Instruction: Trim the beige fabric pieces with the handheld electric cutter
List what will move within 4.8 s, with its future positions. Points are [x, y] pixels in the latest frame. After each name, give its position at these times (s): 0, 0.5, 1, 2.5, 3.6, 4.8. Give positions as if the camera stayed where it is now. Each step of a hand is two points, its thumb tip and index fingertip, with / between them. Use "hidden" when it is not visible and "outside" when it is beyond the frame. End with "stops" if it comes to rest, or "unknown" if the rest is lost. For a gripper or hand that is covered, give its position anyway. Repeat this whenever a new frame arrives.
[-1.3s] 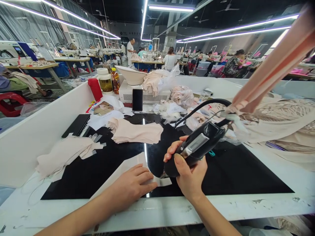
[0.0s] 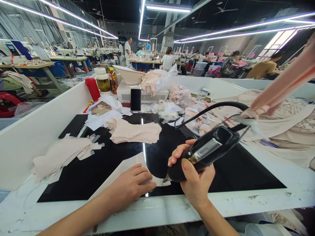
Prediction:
black handheld electric cutter: [204, 153] [199, 156] [206, 156] [186, 139] [185, 135] [181, 140]
beige fabric piece: [127, 176] [128, 176] [127, 176] [136, 187] [135, 187] [134, 189]
left hand: [148, 187]/[156, 186] [150, 187]/[158, 187] [150, 188]/[158, 187] [155, 184]/[158, 163] [152, 183]/[151, 169] [152, 183]/[155, 168]
right hand: [180, 156]/[186, 146] [178, 161]/[184, 148] [183, 160]/[189, 149] [167, 141]/[176, 135] [167, 137]/[174, 134] [163, 143]/[169, 139]

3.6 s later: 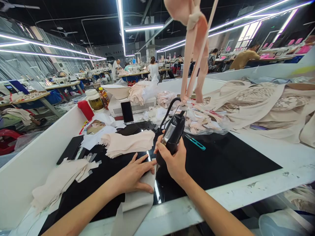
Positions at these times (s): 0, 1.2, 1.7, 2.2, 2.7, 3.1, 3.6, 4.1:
black handheld electric cutter: [172, 138] [168, 143] [170, 147] [169, 148] [169, 148] [169, 148] [170, 148] [174, 146]
beige fabric piece: [138, 200] [137, 202] [135, 205] [134, 205] [134, 207] [134, 207] [134, 207] [136, 202]
left hand: [155, 193]/[152, 178] [154, 193]/[156, 176] [151, 195]/[156, 172] [150, 194]/[155, 169] [150, 193]/[155, 182] [150, 195]/[156, 181] [149, 196]/[158, 177] [147, 186]/[152, 175]
right hand: [156, 143]/[163, 138] [153, 150]/[159, 145] [152, 156]/[159, 149] [151, 156]/[159, 150] [152, 156]/[159, 151] [152, 156]/[158, 149] [151, 158]/[158, 149] [154, 155]/[161, 147]

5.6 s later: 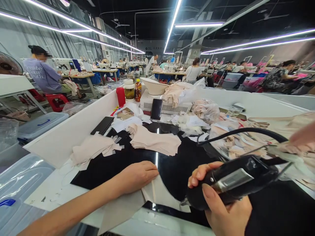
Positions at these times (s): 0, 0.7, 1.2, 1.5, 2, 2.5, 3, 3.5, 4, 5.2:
black handheld electric cutter: [231, 182] [211, 153] [191, 143] [190, 144] [195, 148] [200, 150] [200, 154] [196, 155] [207, 159] [233, 173]
beige fabric piece: [143, 195] [146, 197] [146, 196] [146, 196] [146, 196] [145, 194] [143, 197] [142, 197] [141, 196] [142, 186]
right hand: [202, 178]/[207, 170] [187, 151]/[198, 145] [173, 142]/[183, 137] [172, 143]/[182, 138] [176, 147]/[186, 142] [179, 148]/[190, 143] [178, 152]/[188, 145] [175, 153]/[185, 147] [183, 156]/[193, 151] [199, 167]/[211, 160]

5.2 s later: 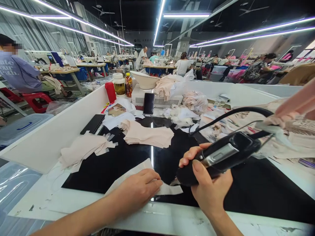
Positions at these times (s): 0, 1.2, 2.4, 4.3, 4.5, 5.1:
black handheld electric cutter: [219, 157] [230, 165] [203, 154] [216, 130] stops
beige fabric piece: [138, 180] [133, 186] [134, 184] [153, 148] [149, 135] [151, 136]
left hand: [158, 188]/[162, 188] [161, 202]/[167, 191] [163, 206]/[167, 190] [151, 125]/[155, 117] [139, 115]/[138, 111] unknown
right hand: [189, 156]/[200, 147] [196, 164]/[207, 155] [177, 155]/[188, 146] unknown

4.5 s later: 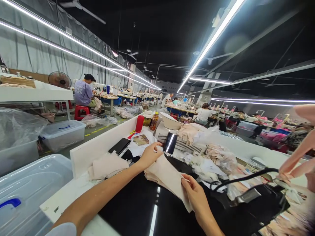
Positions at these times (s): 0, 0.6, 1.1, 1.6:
right hand: [180, 177]/[177, 177] [185, 176]/[185, 176] [185, 177]/[185, 176] [173, 188]/[172, 183]

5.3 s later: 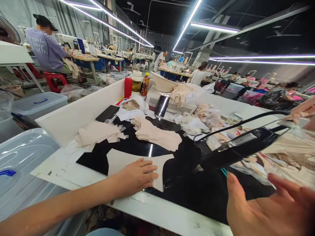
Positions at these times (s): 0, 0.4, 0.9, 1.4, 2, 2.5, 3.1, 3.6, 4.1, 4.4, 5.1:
black handheld electric cutter: [235, 151] [231, 145] [227, 163] [220, 175] [218, 174] [218, 174] [217, 173] [217, 173] [215, 172] [213, 171] [211, 169]
left hand: [152, 185]/[158, 178] [160, 193]/[158, 191] [159, 186]/[156, 192] [160, 188]/[160, 190] [162, 185]/[161, 185] [159, 184]/[160, 188] [156, 185]/[161, 189] stops
right hand: [217, 171]/[282, 169] [213, 142]/[224, 140] [201, 159]/[217, 150] [193, 171]/[208, 157] [191, 170]/[208, 158] [190, 170]/[207, 159] [190, 170]/[207, 159] [190, 170]/[207, 159] [189, 168]/[204, 158] [189, 168]/[204, 158] [187, 165]/[204, 155]

